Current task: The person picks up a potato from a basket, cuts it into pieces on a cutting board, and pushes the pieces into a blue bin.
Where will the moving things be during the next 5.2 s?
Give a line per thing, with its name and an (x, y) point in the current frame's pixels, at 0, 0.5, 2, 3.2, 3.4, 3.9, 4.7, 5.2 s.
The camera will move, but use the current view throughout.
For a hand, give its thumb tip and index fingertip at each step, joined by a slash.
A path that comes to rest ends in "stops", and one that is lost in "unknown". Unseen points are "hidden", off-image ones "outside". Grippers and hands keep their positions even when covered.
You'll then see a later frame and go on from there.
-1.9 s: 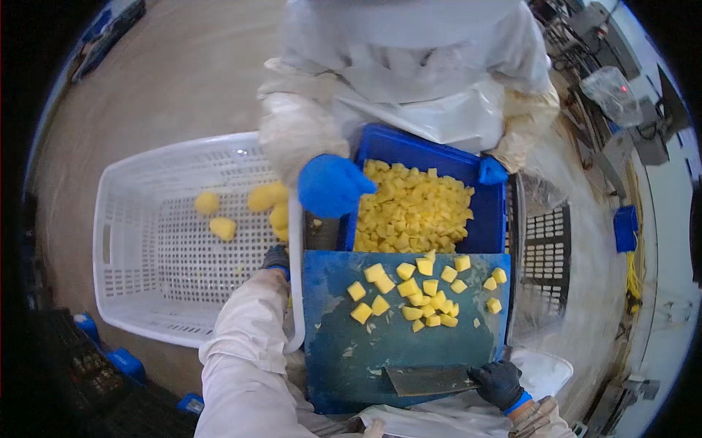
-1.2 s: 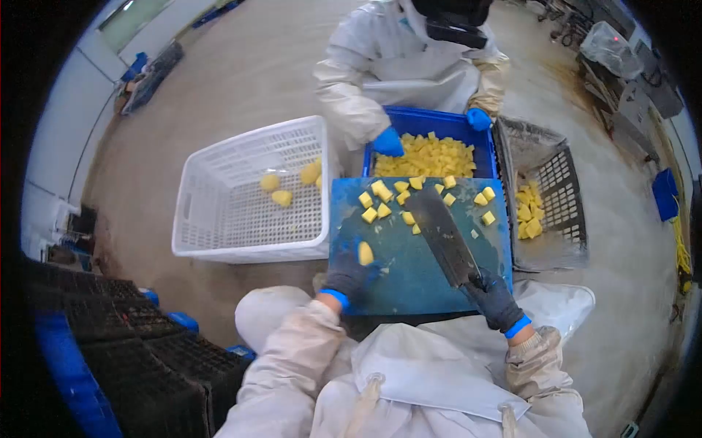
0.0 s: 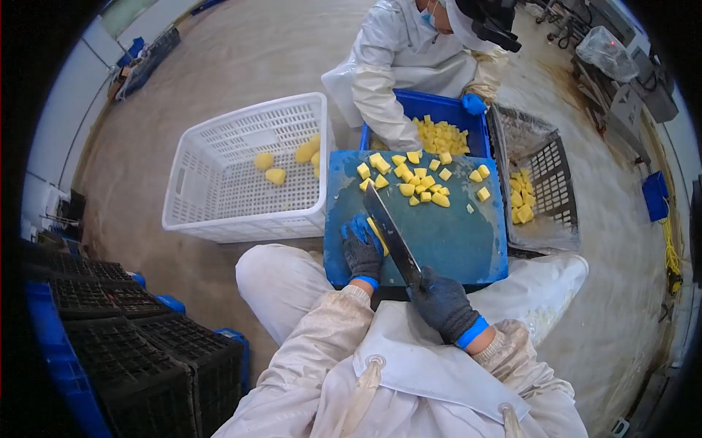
steel cleaver: (392, 234) (386, 227) (427, 243) stops
left hand: (370, 228)/(364, 219) (370, 230)/(367, 219) (366, 222)/(351, 204) (368, 224)/(358, 213) stops
right hand: (410, 288)/(418, 279) (406, 278)/(416, 268) (462, 276)/(463, 268) stops

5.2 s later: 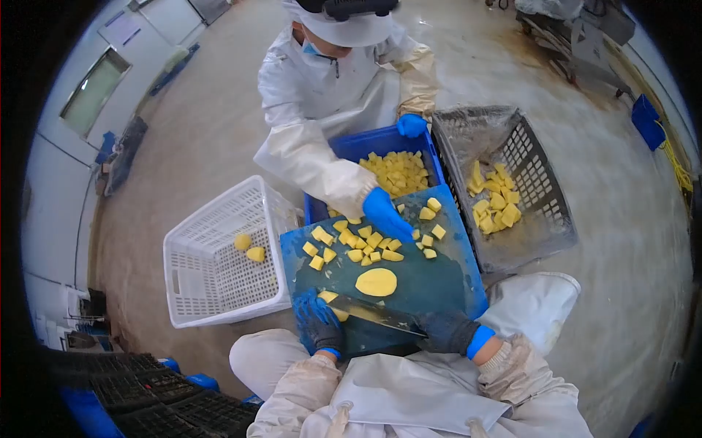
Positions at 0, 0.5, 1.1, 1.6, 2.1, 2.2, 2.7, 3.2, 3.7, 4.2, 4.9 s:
steel cleaver: (375, 314) (376, 315) (373, 304) (343, 314) (329, 301) (329, 304) (328, 310) (363, 328) (348, 314) (346, 310) (341, 315)
left hand: (325, 305)/(314, 292) (325, 304)/(314, 293) (317, 312)/(305, 301) (328, 315)/(314, 304) (325, 314)/(315, 305) (328, 318)/(318, 309) (326, 313)/(319, 308) (337, 317)/(341, 291) (336, 327)/(311, 305) (331, 321)/(313, 307) (330, 323)/(313, 310)
right hand: (420, 341)/(421, 326) (420, 342)/(419, 323) (415, 335)/(420, 326) (375, 349)/(386, 344) (360, 342)/(369, 332) (363, 340)/(372, 332) (359, 346)/(367, 337) (399, 372)/(405, 363) (383, 349)/(393, 339) stops

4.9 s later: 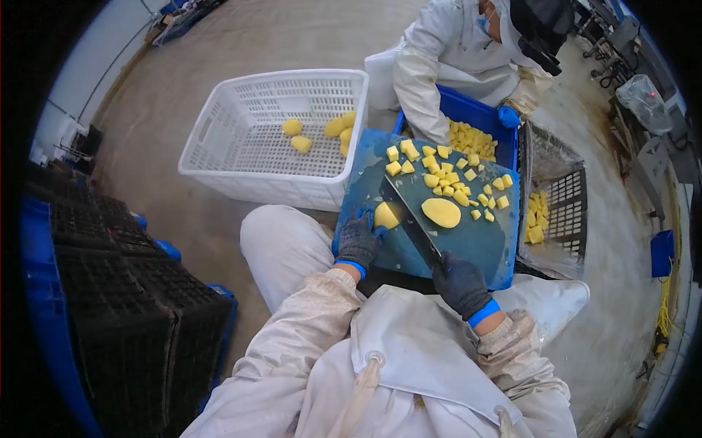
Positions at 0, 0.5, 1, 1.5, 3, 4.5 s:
steel cleaver: (410, 221) (402, 224) (403, 226) (536, 203) (405, 219) (400, 212)
peeled potato: (387, 215) (389, 214) (389, 214) (411, 169) hidden hidden
oval peeled potato half: (441, 212) (441, 212) (441, 212) (441, 212) (380, 217) (380, 217)
left hand: (384, 227)/(371, 208) (381, 232)/(369, 212) (385, 232)/(371, 209) (417, 185)/(400, 154) (378, 227)/(366, 214) (372, 220)/(365, 210)
right hand: (438, 266)/(444, 261) (427, 273)/(434, 268) (428, 273)/(430, 266) (524, 253)/(522, 248) (434, 263)/(439, 255) (431, 254)/(435, 247)

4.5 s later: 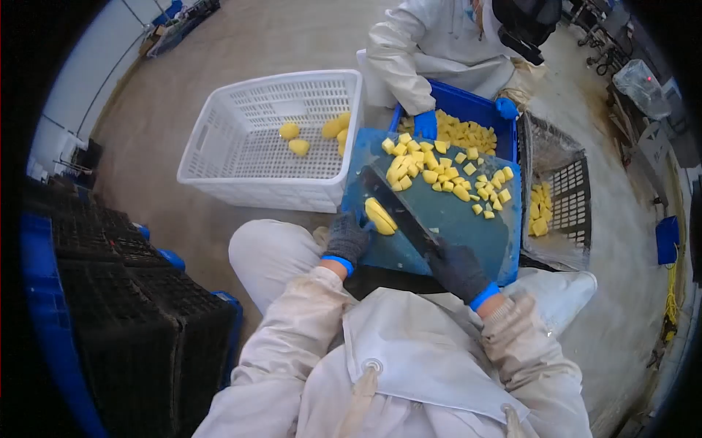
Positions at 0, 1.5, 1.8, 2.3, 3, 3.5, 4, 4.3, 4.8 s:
steel cleaver: (398, 210) (440, 225) (439, 224) (436, 227) (428, 216) (425, 230) (420, 230) (409, 233) (411, 257)
oval peeled potato half: (380, 216) (409, 216) (411, 214) (412, 216) (411, 215) (410, 215) (408, 216) (409, 215) (425, 202)
left hand: (371, 220)/(363, 210) (405, 230)/(393, 210) (405, 230)/(394, 210) (405, 231)/(394, 211) (406, 228)/(394, 206) (405, 230)/(394, 210) (394, 235)/(385, 215) (395, 233)/(388, 216) (364, 209)/(364, 204)
right hand: (432, 251)/(436, 244) (460, 270)/(468, 268) (463, 269)/(467, 269) (465, 273)/(464, 273) (449, 260)/(453, 257) (451, 275)/(456, 276) (443, 277)/(450, 278) (431, 281)/(438, 281) (454, 290)/(456, 286)

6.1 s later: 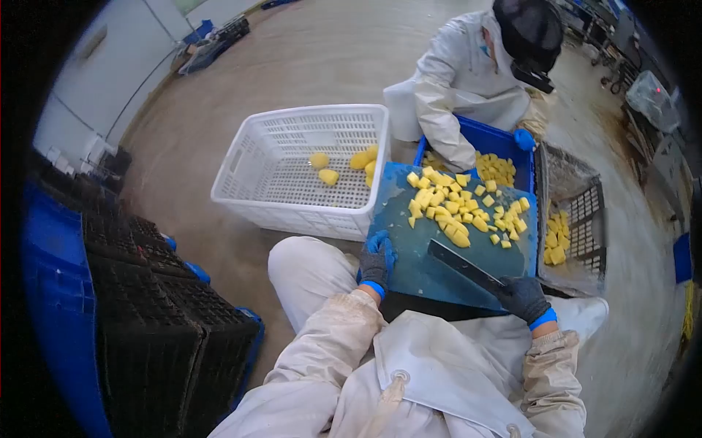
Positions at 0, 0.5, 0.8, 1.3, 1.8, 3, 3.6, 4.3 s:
steel cleaver: (465, 268) (454, 257) (453, 267) (454, 273) (446, 264) (620, 257) (621, 242) (626, 247)
angular peeled potato piece: hidden (374, 194) (374, 194) (368, 179) (362, 163) (568, 242) (594, 239) (595, 233)
left hand: (389, 239)/(388, 233) (285, 140)/(289, 135) (316, 152)/(317, 154) (368, 191)/(369, 189) (359, 165)/(365, 163) (560, 213)/(571, 212) (588, 212)/(595, 215) (596, 210)/(595, 215)
right hand: (499, 290)/(500, 286) (487, 277)/(487, 272) (489, 278)/(488, 273) (491, 279)/(487, 272) (490, 285)/(488, 278) (593, 294)/(591, 290) (595, 265)/(593, 264) (613, 258)/(611, 261)

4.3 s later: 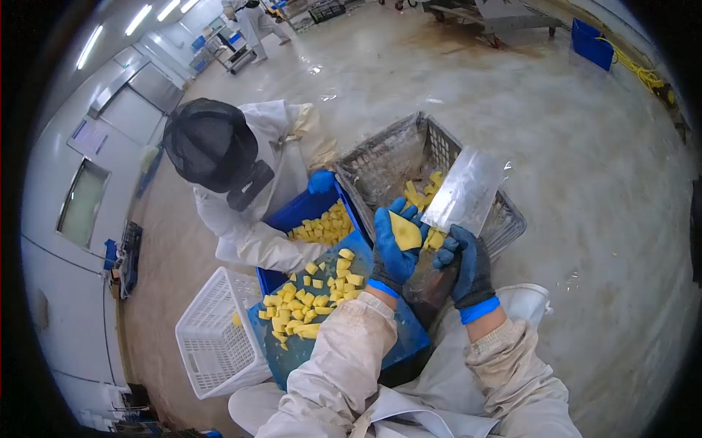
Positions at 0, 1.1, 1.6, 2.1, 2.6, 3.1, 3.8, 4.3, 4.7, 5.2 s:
steel cleaver: (465, 194) (473, 183) (426, 203) (384, 272) (299, 370) (291, 368) (290, 360) (294, 368) (290, 367) (306, 366)
angular peeled potato piece: (405, 231) (366, 341) (335, 353) (310, 361) (290, 368) (288, 368) (289, 368) (290, 370) (289, 370) (295, 358)
left hand: (380, 210)/(401, 200) (372, 349)/(373, 332) (312, 381)/(316, 366) (306, 377)/(303, 362) (297, 373)/(281, 361) (289, 373)/(282, 366) (286, 371)/(284, 366) (287, 372)/(284, 369) (285, 372)/(278, 362) (303, 364)/(286, 352)
right hand: (457, 227)/(454, 235) (456, 236)/(459, 235) (419, 267)/(424, 262) (383, 349)/(383, 343) (332, 398)/(339, 388) (322, 387)/(329, 381) (318, 368)/(323, 361) (321, 379)/(328, 371) (320, 381)/(325, 373) (338, 397)/(342, 390)

